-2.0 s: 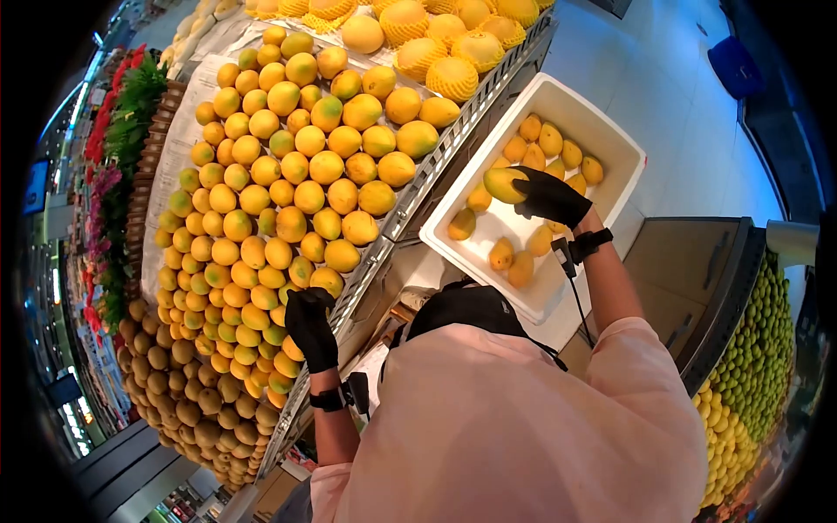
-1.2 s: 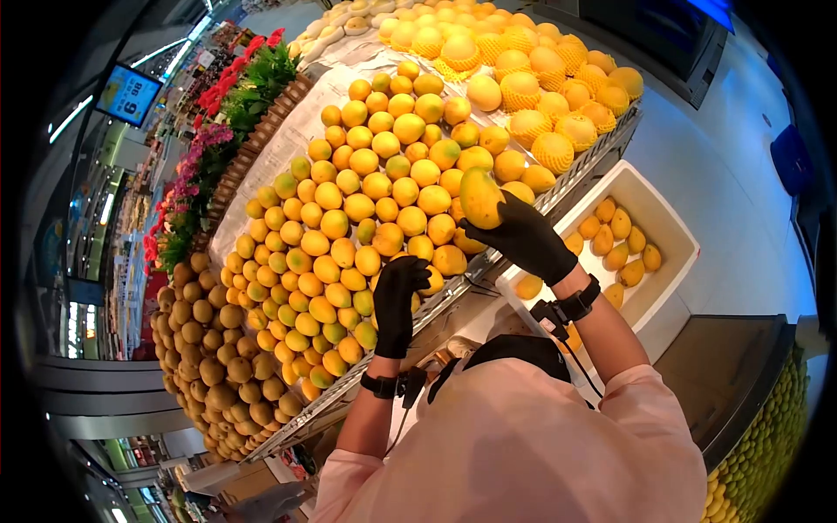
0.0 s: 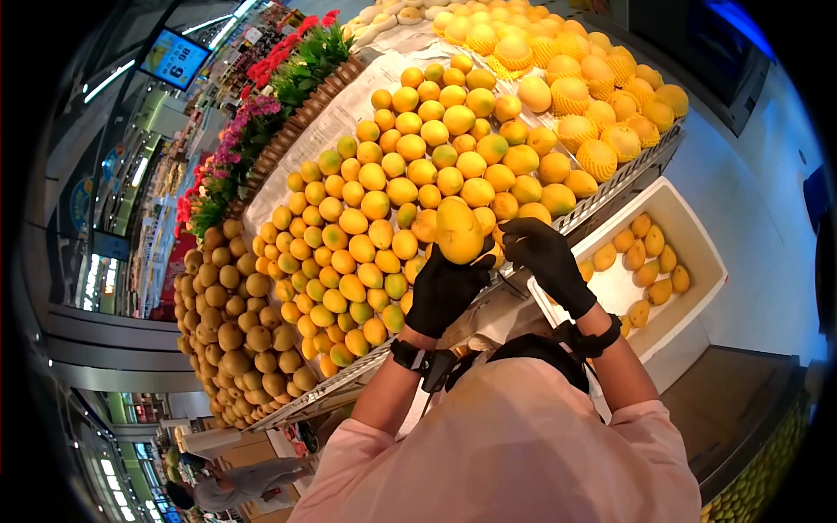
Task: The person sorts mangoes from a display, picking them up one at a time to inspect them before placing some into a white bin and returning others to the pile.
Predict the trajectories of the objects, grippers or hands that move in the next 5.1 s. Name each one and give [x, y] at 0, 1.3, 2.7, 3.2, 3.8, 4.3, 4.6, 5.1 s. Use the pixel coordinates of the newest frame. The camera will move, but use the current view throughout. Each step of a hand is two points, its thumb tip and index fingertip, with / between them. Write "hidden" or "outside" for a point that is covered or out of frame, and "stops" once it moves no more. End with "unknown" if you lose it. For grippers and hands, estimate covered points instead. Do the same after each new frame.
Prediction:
yellow-green mango: [458, 230] [459, 290] [346, 242] [323, 202] [284, 181] [291, 182] [298, 178] [312, 170]
left hand: [484, 271]/[484, 258] [458, 315]/[445, 277] [308, 333]/[299, 322] [303, 338]/[302, 330] [297, 332]/[297, 324] [291, 333]/[292, 327] [293, 334]/[293, 327] [295, 320]/[296, 313]
right hand: [510, 250]/[506, 231] [448, 298]/[450, 274] [308, 266]/[316, 258] [299, 234]/[299, 224] [267, 206]/[263, 186] [278, 202]/[278, 184] [277, 200]/[287, 189] [290, 192]/[295, 187]

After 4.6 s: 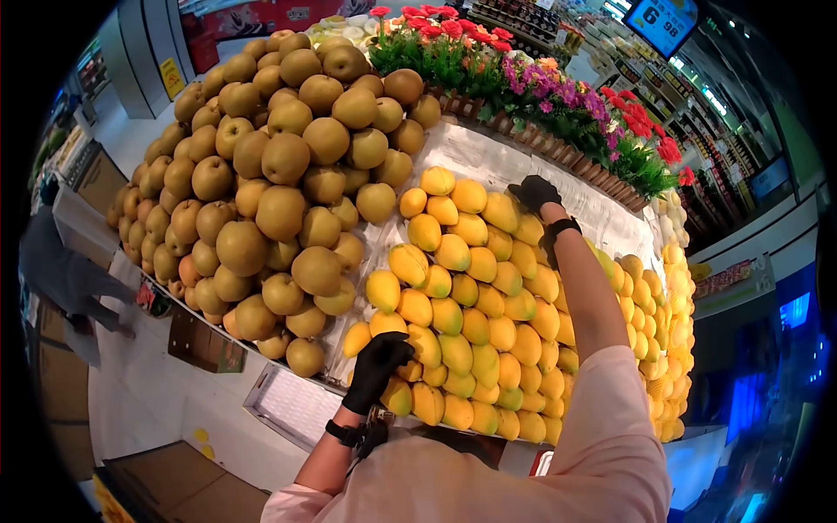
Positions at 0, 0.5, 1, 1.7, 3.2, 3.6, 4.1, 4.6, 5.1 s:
yellow-green mango: [537, 201] [562, 226] stops
left hand: [404, 352]/[405, 339] [443, 358]/[447, 347] [479, 361]/[481, 354] [490, 354]/[492, 349] [587, 423]/[583, 429] [585, 436]/[581, 442] [584, 446]/[579, 451] [589, 451]/[584, 457] [590, 453]/[582, 459]
right hand: [512, 188]/[526, 195] [566, 242]/[568, 241] [584, 389]/[578, 397] [577, 454]/[579, 451] [545, 498]/[543, 497] [534, 488]/[534, 491] [570, 481]/[570, 485] [557, 476]/[561, 483] [574, 480]/[570, 486]

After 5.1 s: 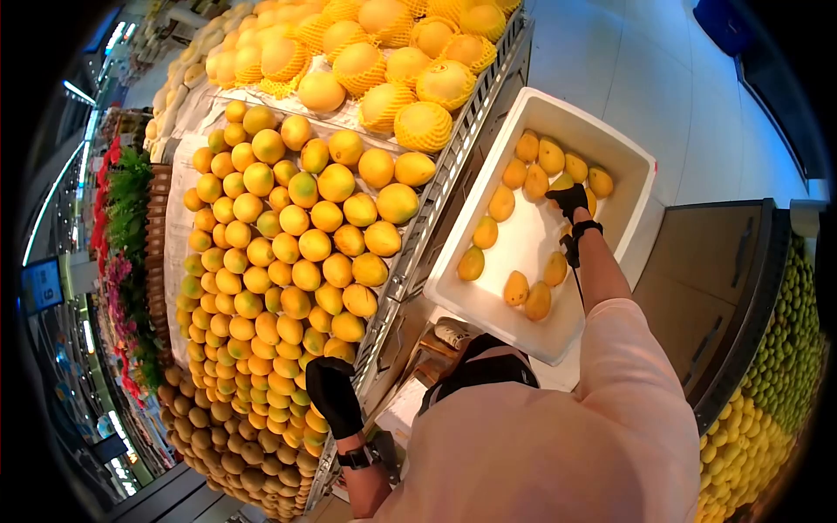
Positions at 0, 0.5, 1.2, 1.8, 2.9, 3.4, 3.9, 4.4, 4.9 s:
yellow mango: [561, 187] [538, 199] [361, 281] [244, 399] [244, 424] [252, 418] [240, 391] [164, 291] [168, 243]
left hand: [315, 368]/[332, 369] [298, 379]/[314, 379] [254, 386]/[267, 385] [253, 417]/[243, 397] [256, 433]/[241, 409] [272, 420]/[239, 409] [266, 408]/[230, 395] [276, 399]/[246, 387] [281, 404]/[258, 398]
right hand: [545, 195]/[560, 195] [546, 213]/[540, 196] [371, 325]/[358, 293] [252, 416]/[242, 387] [258, 429]/[239, 407] [260, 423]/[246, 399] [245, 394]/[240, 369] [168, 290]/[169, 264] [174, 248]/[171, 225]

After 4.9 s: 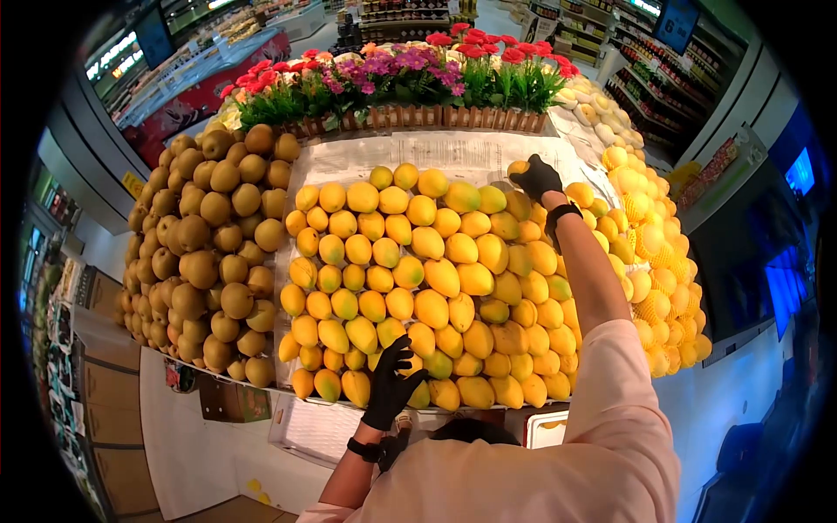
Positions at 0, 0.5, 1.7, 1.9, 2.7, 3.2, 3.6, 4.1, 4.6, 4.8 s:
yellow mango: [521, 171] [523, 182] [528, 197] [528, 197] hidden hidden hidden hidden hidden hidden
orange-yellow mango: hidden hidden hidden hidden [537, 481] [537, 481] [537, 481] [529, 477] [538, 477] [571, 462]
left hand: [426, 375]/[410, 341] [432, 370]/[421, 339] [423, 344]/[431, 345] [433, 352]/[442, 358] [523, 373]/[522, 386] [520, 385]/[517, 395] [520, 396]/[520, 408] [534, 400]/[531, 411] [535, 397]/[534, 407] [543, 402]/[541, 411]
right hand: [511, 177]/[529, 168] [530, 182]/[536, 176] [548, 470]/[545, 470] [548, 475]/[549, 475] [563, 477]/[558, 479] [552, 471]/[546, 472] [541, 469]/[533, 472] [536, 467]/[529, 470] [541, 470]/[540, 468] [557, 474]/[570, 457]

